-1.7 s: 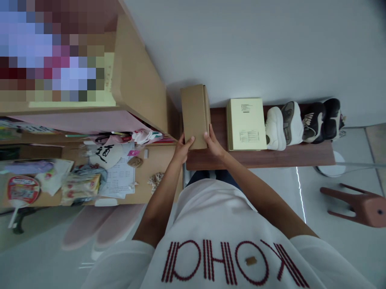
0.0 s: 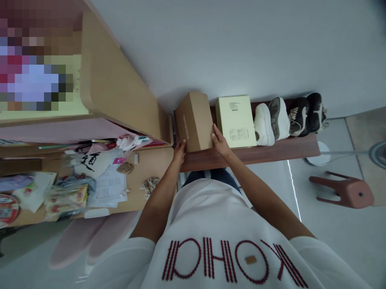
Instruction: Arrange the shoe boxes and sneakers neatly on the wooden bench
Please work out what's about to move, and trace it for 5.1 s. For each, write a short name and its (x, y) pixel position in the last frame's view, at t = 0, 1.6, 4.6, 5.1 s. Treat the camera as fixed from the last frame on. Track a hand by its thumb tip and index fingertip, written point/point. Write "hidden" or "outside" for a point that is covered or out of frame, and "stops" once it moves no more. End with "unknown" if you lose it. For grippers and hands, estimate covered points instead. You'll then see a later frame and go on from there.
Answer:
left hand: (185, 139)/(185, 139) (184, 136)/(171, 132) unknown

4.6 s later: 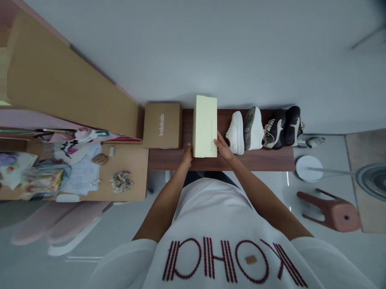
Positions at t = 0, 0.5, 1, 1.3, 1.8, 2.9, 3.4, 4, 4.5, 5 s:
white sneaker: (236, 133) (236, 133) (236, 133) (236, 133) (236, 133) (235, 132) (237, 132) (226, 127) stops
white sneaker: (254, 128) (254, 128) (254, 128) (254, 128) (254, 128) (255, 129) (251, 128) (246, 127) (242, 126) (242, 126)

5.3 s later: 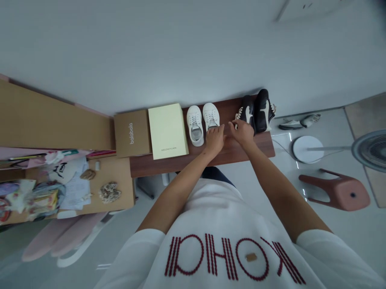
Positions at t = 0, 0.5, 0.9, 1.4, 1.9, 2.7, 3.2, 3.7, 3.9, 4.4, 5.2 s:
white sneaker: (211, 120) (211, 120) (211, 120) (211, 120) (211, 120) (211, 120) (211, 120) (211, 120) (211, 120) (211, 120) (219, 126)
black sneaker with cream laces: (247, 114) (245, 117) (238, 119) (232, 117) (235, 116) stops
black sneaker with cream laces: (263, 111) (262, 110) (258, 114) (252, 112) (253, 113) stops
left hand: (224, 136)/(224, 126) (246, 140)/(243, 130) (241, 140)/(241, 136) (237, 132)/(238, 134) (240, 131)/(241, 133) (215, 143)/(216, 136) (172, 164)/(173, 160) (159, 153)/(163, 151) (159, 162)/(154, 152) (182, 155)/(179, 144) (199, 142)/(198, 136)
right hand: (230, 124)/(231, 124) (257, 128)/(266, 120) (253, 131)/(256, 128) (250, 133)/(251, 129) (252, 130)/(253, 127) (235, 130)/(234, 126) (201, 153)/(200, 150) (183, 142)/(184, 140) (180, 145)/(180, 144) (195, 143)/(196, 139) (234, 138)/(232, 135)

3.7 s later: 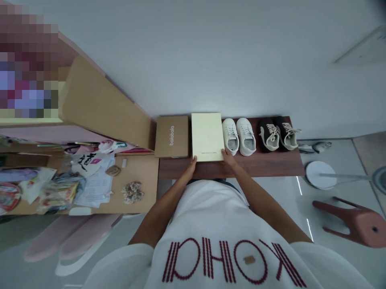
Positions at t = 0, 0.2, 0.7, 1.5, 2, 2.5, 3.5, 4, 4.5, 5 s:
brown cardboard shoe box: (172, 136) (172, 136) (172, 136) (172, 136) (172, 136) (172, 136) (172, 136) (173, 137) (171, 135) (180, 139)
pale yellow shoe box: (207, 136) (204, 137) (208, 136) (207, 136) (207, 136) (207, 136) (208, 137) (220, 138) stops
white sneaker: (230, 136) (230, 136) (230, 136) (234, 135) (241, 136) stops
white sneaker: (246, 136) (246, 136) (246, 136) (254, 138) (257, 143) stops
left hand: (198, 156)/(197, 156) (203, 165)/(195, 154) (221, 161)/(218, 150) (235, 152)/(233, 146) (278, 145)/(278, 146) (268, 144)/(263, 137) (204, 152)/(198, 148) (182, 153)/(175, 147) (166, 158)/(162, 148) (178, 165)/(177, 156)
right hand: (222, 149)/(220, 148) (220, 151)/(217, 151) (235, 151)/(233, 148) (271, 151)/(268, 149) (290, 142)/(291, 145) unknown

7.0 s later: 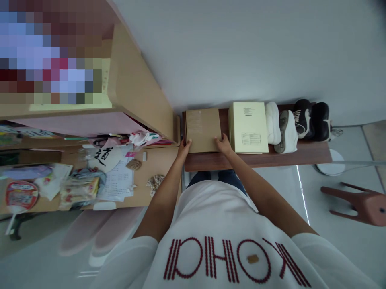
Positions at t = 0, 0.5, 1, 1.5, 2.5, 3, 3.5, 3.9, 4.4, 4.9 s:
right hand: (214, 138)/(223, 134) (212, 137)/(221, 133) (212, 137)/(216, 136) (213, 132)/(219, 130) (204, 140)/(205, 134) (210, 139)/(212, 131) (223, 137)/(221, 130) (213, 138)/(217, 133) (215, 139)/(215, 135) (214, 138)/(214, 136)

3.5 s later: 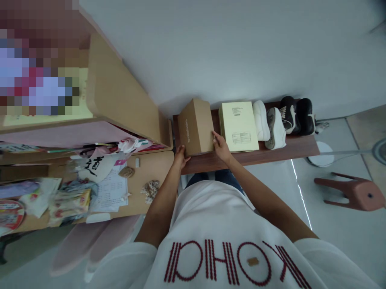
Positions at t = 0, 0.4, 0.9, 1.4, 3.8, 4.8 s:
pale yellow shoe box: (239, 126) (239, 126) (239, 126) (239, 126) (238, 125) (232, 122)
left hand: (184, 144)/(184, 143) (178, 146)/(172, 141) (181, 146)/(174, 142) unknown
right hand: (213, 138)/(211, 131) (204, 140)/(208, 134) (206, 140)/(207, 136) (206, 139)/(206, 137) (250, 131)/(252, 125) unknown

